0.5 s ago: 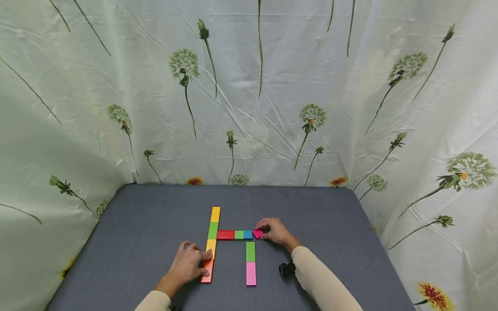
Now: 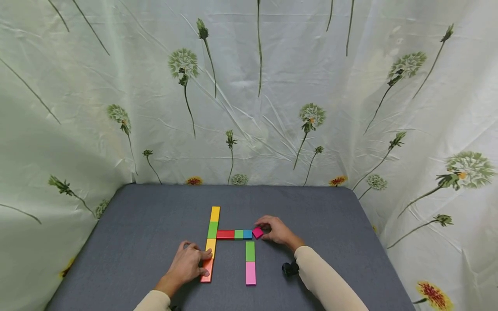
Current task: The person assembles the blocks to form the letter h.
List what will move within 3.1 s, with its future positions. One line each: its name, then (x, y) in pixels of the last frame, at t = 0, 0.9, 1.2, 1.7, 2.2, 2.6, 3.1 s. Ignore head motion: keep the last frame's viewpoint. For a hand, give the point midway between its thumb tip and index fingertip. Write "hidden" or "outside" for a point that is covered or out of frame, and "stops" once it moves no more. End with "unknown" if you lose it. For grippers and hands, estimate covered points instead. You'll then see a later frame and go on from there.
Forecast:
right hand: (256, 233) (246, 275) (245, 275) (248, 274) (251, 271) stops

